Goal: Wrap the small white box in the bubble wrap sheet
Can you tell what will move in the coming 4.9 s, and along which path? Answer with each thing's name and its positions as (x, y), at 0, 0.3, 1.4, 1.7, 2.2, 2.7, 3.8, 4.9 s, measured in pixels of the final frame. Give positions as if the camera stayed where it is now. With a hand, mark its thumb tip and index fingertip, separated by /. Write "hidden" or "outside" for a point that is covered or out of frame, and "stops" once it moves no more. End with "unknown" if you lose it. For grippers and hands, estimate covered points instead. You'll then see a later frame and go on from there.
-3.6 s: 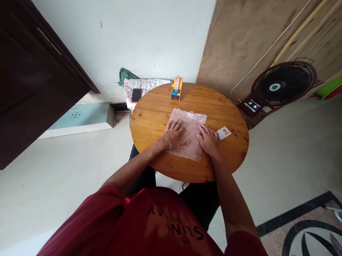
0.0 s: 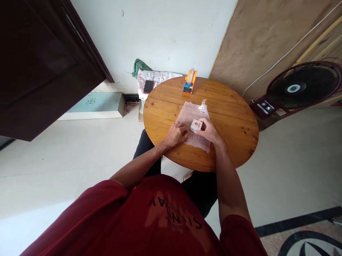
pinkish bubble wrap sheet: (193, 127) (192, 127) (194, 125) (192, 126) (192, 125) (193, 120) (196, 121) (197, 119)
left hand: (186, 133)/(188, 134) (185, 132)/(188, 134) (184, 131)/(188, 131) (186, 146)/(188, 134) (180, 141)/(188, 137) (190, 132)/(190, 133) (191, 130)/(192, 128) (193, 127)/(191, 127)
right hand: (195, 131)/(197, 124) (195, 132)/(197, 124) (199, 141)/(202, 127) (200, 149)/(199, 133) (203, 146)/(198, 142) (205, 137)/(202, 142) (213, 122)/(205, 128) (206, 127)/(203, 120)

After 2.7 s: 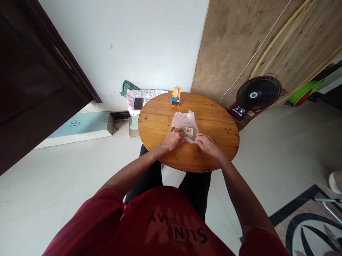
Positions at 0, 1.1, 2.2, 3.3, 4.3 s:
right hand: (197, 140)/(195, 145) (202, 127)/(196, 133) (197, 132)/(193, 126) (198, 134)/(201, 140) (198, 135)/(194, 134)

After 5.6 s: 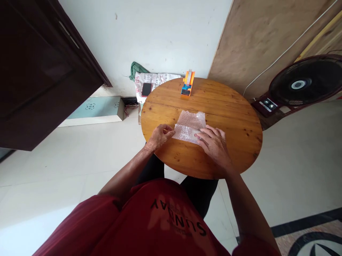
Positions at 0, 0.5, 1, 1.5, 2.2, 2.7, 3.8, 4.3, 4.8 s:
pinkish bubble wrap sheet: (190, 128) (191, 127) (195, 130) (196, 130) (193, 137) (192, 137) (196, 131) (198, 131) (194, 130)
left hand: (174, 131)/(171, 132) (196, 142)/(198, 139) (198, 142)/(200, 138) (198, 138)/(201, 129) (184, 150)/(185, 153) (185, 149)/(185, 152) (193, 136)/(192, 136) stops
right hand: (199, 139)/(196, 136) (199, 140)/(199, 131) (209, 139)/(207, 135) (212, 133)/(208, 135) (197, 139)/(194, 133) (196, 139)/(193, 132) (207, 136)/(212, 143) (209, 139)/(209, 142) (204, 143)/(198, 140)

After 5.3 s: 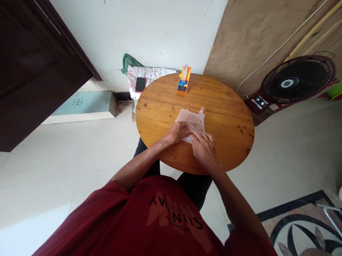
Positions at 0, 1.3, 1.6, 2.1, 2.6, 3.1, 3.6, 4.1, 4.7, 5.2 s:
left hand: (189, 132)/(187, 133) (185, 133)/(181, 130) (186, 132)/(177, 116) (182, 131)/(182, 129) unknown
right hand: (194, 141)/(189, 136) (192, 141)/(188, 139) (192, 141)/(188, 137) (192, 140)/(189, 139) (191, 141)/(187, 135) (190, 141)/(186, 135) (188, 142)/(186, 136) (198, 142)/(192, 135) (201, 141)/(194, 134) (203, 139)/(197, 131)

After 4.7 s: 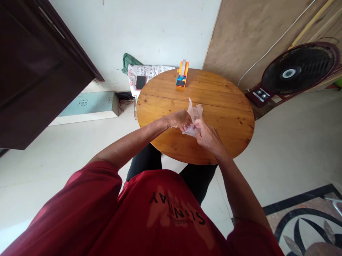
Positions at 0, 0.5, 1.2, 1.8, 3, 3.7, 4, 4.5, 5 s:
right hand: (200, 132)/(193, 125) (201, 129)/(196, 123) (203, 129)/(204, 133) (203, 132)/(205, 134) (204, 129)/(207, 126) (206, 128)/(208, 126) (204, 125)/(205, 124) (200, 122)/(201, 120) (195, 120)/(196, 116)

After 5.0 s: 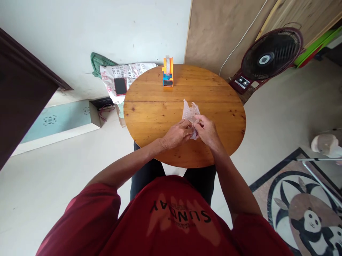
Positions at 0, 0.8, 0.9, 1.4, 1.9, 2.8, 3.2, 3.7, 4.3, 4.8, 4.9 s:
left hand: (192, 134)/(194, 135) (189, 133)/(192, 130) (189, 133)/(190, 130) (189, 132)/(189, 130) unknown
right hand: (193, 123)/(192, 118) (198, 132)/(197, 115) (198, 132)/(197, 116) (196, 137)/(196, 121) (197, 137)/(196, 122) (197, 137)/(196, 121) (196, 136)/(195, 121) (196, 136)/(195, 121) (194, 135)/(195, 119) (204, 113)/(201, 110) (201, 109)/(198, 106)

